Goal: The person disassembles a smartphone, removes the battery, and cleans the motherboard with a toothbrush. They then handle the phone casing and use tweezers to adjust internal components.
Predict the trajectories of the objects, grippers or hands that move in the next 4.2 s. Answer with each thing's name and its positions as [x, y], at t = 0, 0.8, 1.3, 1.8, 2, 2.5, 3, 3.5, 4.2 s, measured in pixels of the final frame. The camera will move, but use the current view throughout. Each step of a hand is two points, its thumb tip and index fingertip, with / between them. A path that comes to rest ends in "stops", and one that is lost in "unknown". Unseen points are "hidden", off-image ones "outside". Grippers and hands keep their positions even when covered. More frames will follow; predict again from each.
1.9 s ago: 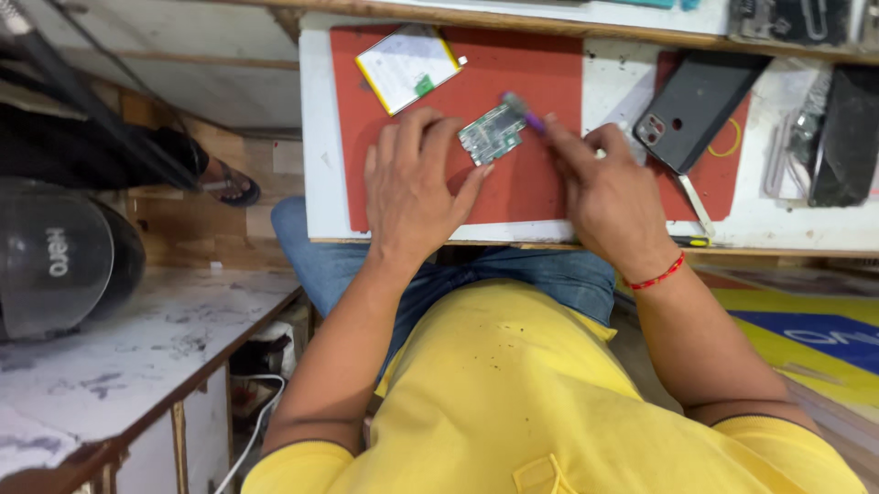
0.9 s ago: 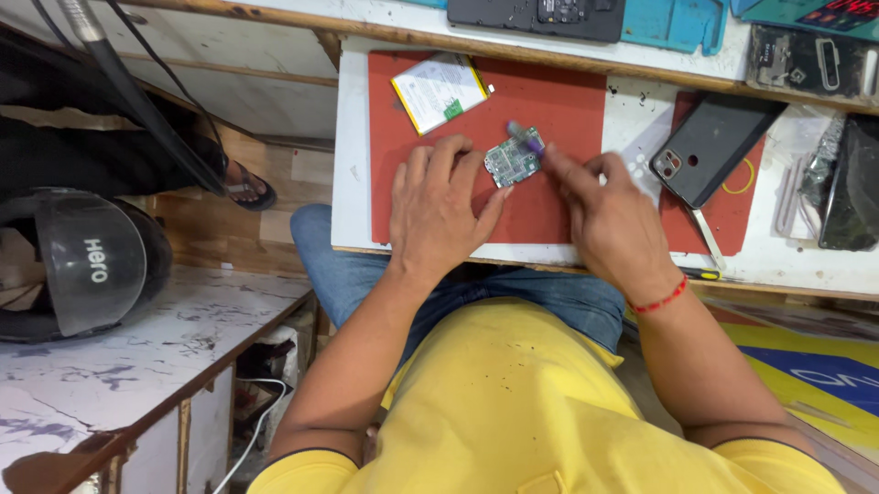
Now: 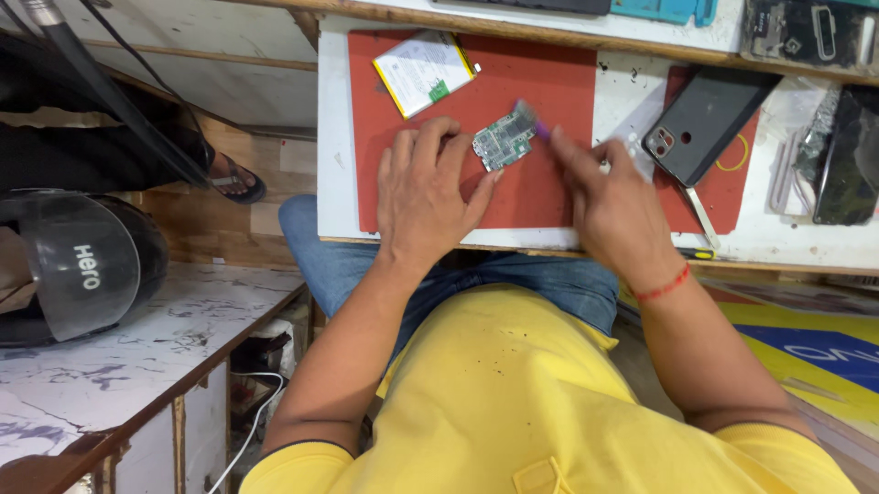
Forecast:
purple toothbrush: [566, 152] [550, 175] [548, 185] [535, 192] [547, 182] [550, 176] [557, 183] [543, 182] [522, 175]
left hand: [493, 178]/[469, 142] [492, 177]/[466, 142] [490, 177]/[465, 140] [487, 178]/[466, 141] [502, 180]/[475, 131] [498, 165]/[478, 129] [500, 166]/[482, 124] [501, 173]/[480, 109] [504, 177]/[476, 110]
right hand: [571, 199]/[544, 150] [559, 194]/[535, 150] [566, 203]/[535, 160] [548, 204]/[524, 163] [556, 206]/[532, 163] [566, 197]/[540, 152] [574, 194]/[549, 153] [556, 192]/[534, 152] [549, 203]/[519, 160]

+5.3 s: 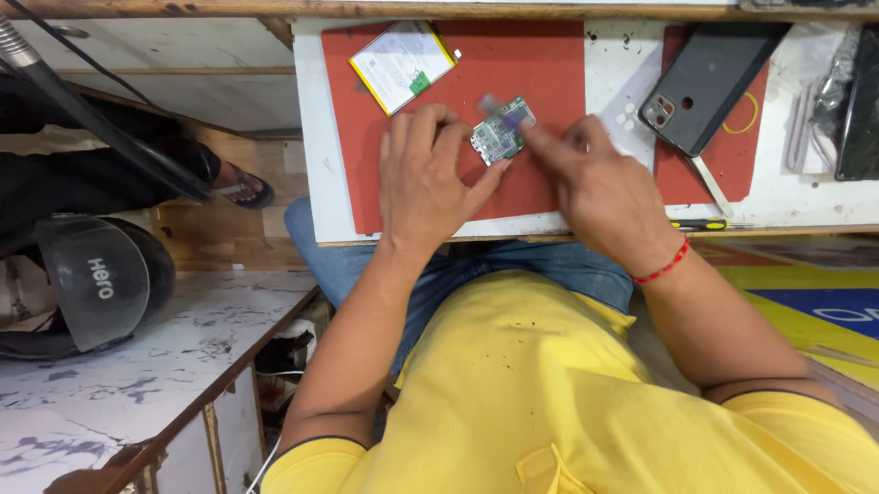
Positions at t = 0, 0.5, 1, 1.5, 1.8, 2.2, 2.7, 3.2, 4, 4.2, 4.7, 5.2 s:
purple toothbrush: [540, 141] [556, 170] [567, 139] [510, 159] [563, 145] [562, 142] [556, 154] [547, 163] [531, 174] [534, 179] [551, 198] [537, 181]
left hand: [503, 169]/[470, 138] [495, 166]/[468, 140] [494, 168]/[469, 141] [496, 175]/[465, 118] [500, 172]/[466, 130] [499, 177]/[473, 134] [492, 173]/[460, 135] [492, 173]/[461, 140] [491, 176]/[464, 141] [489, 177]/[462, 136] [493, 176]/[458, 125] [494, 174]/[467, 131]
right hand: [558, 176]/[529, 134] [572, 184]/[544, 142] [579, 180]/[548, 138] [544, 194]/[505, 151] [569, 187]/[541, 144] [576, 188]/[544, 145] [566, 193]/[534, 149] [556, 191]/[531, 148] [553, 187]/[524, 147] [556, 196]/[525, 155] [556, 206]/[521, 162] [557, 188]/[530, 142]

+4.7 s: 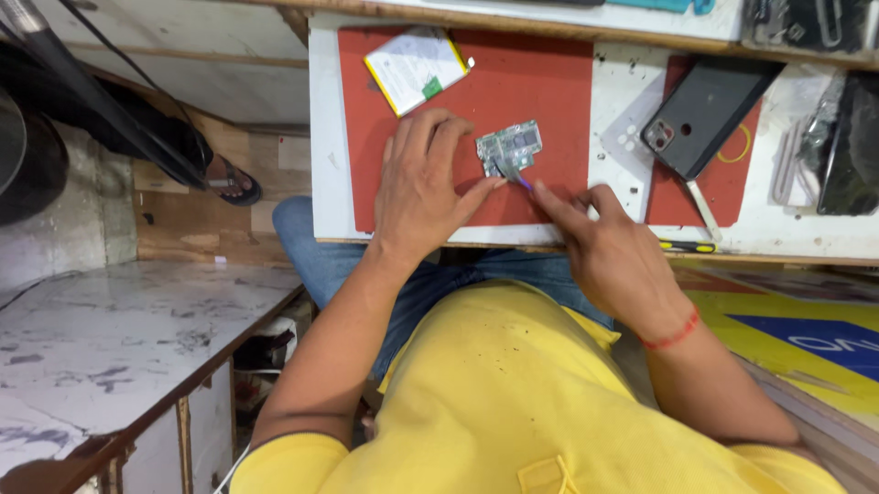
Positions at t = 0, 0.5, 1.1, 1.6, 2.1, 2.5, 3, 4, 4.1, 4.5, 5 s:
purple toothbrush: [552, 204] [540, 187] [550, 169] [554, 194] [555, 178] [539, 177] [528, 170] [553, 179] [557, 157] [551, 181] [555, 161]
right hand: [556, 213]/[526, 167] [559, 196]/[536, 149] [558, 195]/[534, 151] [574, 203]/[548, 160] [566, 193]/[543, 152] [560, 192]/[531, 150] [555, 191]/[523, 144] [561, 193]/[535, 153] [557, 196]/[532, 157] [567, 192]/[539, 147] [566, 200]/[534, 151]

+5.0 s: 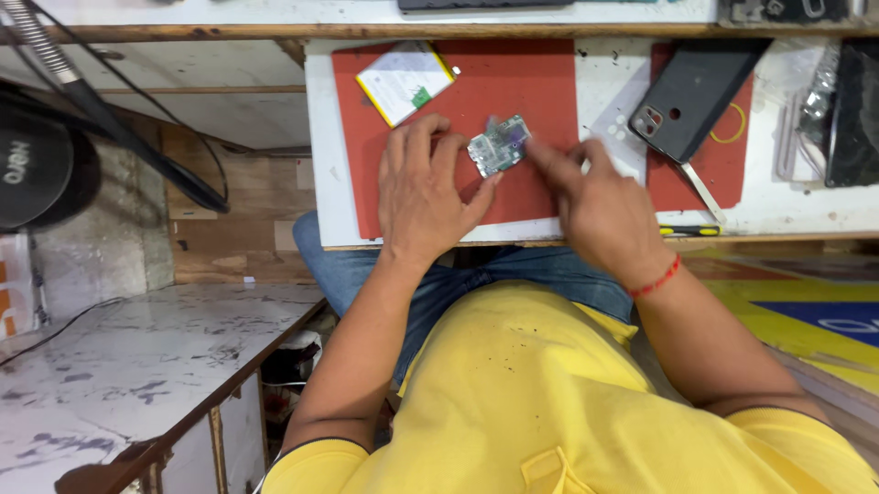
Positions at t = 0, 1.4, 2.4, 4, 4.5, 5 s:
purple toothbrush: [548, 159] [551, 159] [554, 146] [569, 167] stops
green phone motherboard: [500, 145] [492, 142] [494, 148] outside outside hidden
left hand: [495, 177]/[464, 142] [486, 174]/[461, 137] [491, 180]/[463, 147] outside [455, 145]/[431, 113] [357, 99]/[419, 27]
right hand: [561, 196]/[526, 151] [559, 196]/[528, 152] [569, 176]/[553, 131] unknown

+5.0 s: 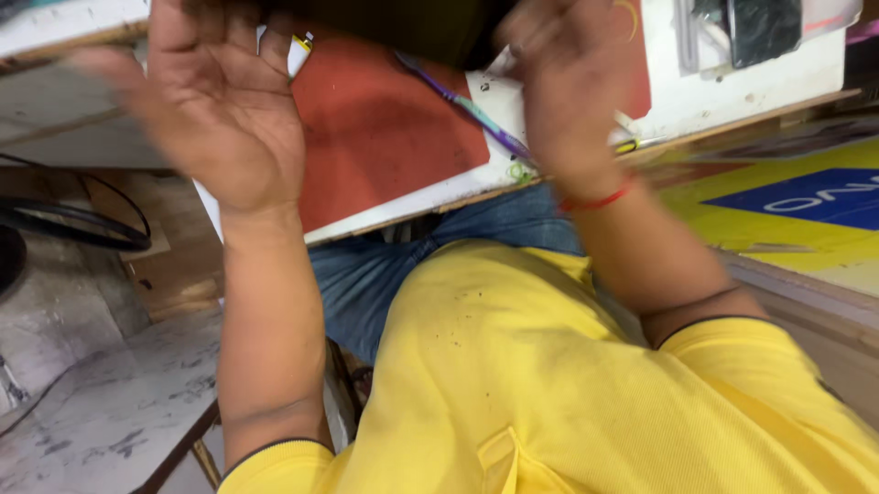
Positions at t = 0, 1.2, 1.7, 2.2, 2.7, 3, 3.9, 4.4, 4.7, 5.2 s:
black smartphone with loose screen: [398, 25] [340, 128] [361, 120] [381, 137] [368, 136] [366, 130] [389, 129] [383, 112] [377, 106] [379, 106]
left hand: [148, 97]/outside [223, 128]/[372, 76] [284, 107]/[386, 83] [306, 129]/[400, 103] [283, 120]/[382, 84] [286, 114]/[383, 85] [311, 78]/[408, 80] [302, 50]/[402, 62] [298, 20]/[398, 41] [414, 108]/[384, 80]
right hand: [473, 69]/[470, 43] [378, 151]/[384, 95] [380, 157]/[399, 90] [385, 182]/[422, 104] [392, 144]/[403, 98] [394, 153]/[397, 97] [426, 138]/[445, 113] [420, 116]/[429, 99] [427, 106]/[425, 98] [437, 107]/[411, 88]

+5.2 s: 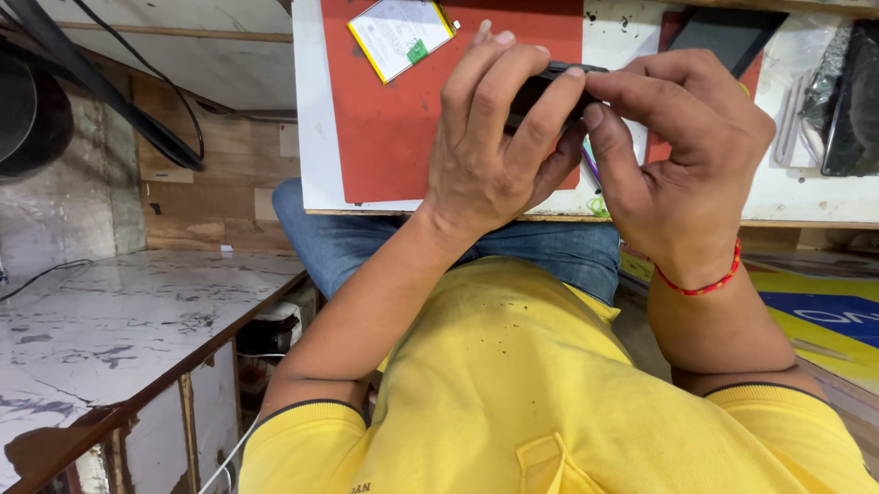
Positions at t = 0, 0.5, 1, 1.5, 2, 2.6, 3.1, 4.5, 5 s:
black smartphone with loose screen: [549, 96] [547, 88] [549, 79] [545, 79] [556, 102] [554, 103] [559, 98] [545, 102] [544, 111]
left hand: [570, 109]/[575, 72] [578, 96]/[568, 57] [577, 97]/[574, 57] [569, 103]/[571, 64] [581, 136]/[581, 84] [577, 120]/[579, 74] [583, 110]/[582, 67] [565, 113]/[564, 76] [571, 123]/[561, 92]
right hand: [608, 113]/[600, 88] [618, 148]/[701, 139] [590, 175]/[695, 149] [570, 201]/[678, 154] [610, 84]/[613, 80] [617, 99]/[632, 94] [593, 144]/[613, 104] [577, 159]/[605, 109] [583, 156]/[602, 117]

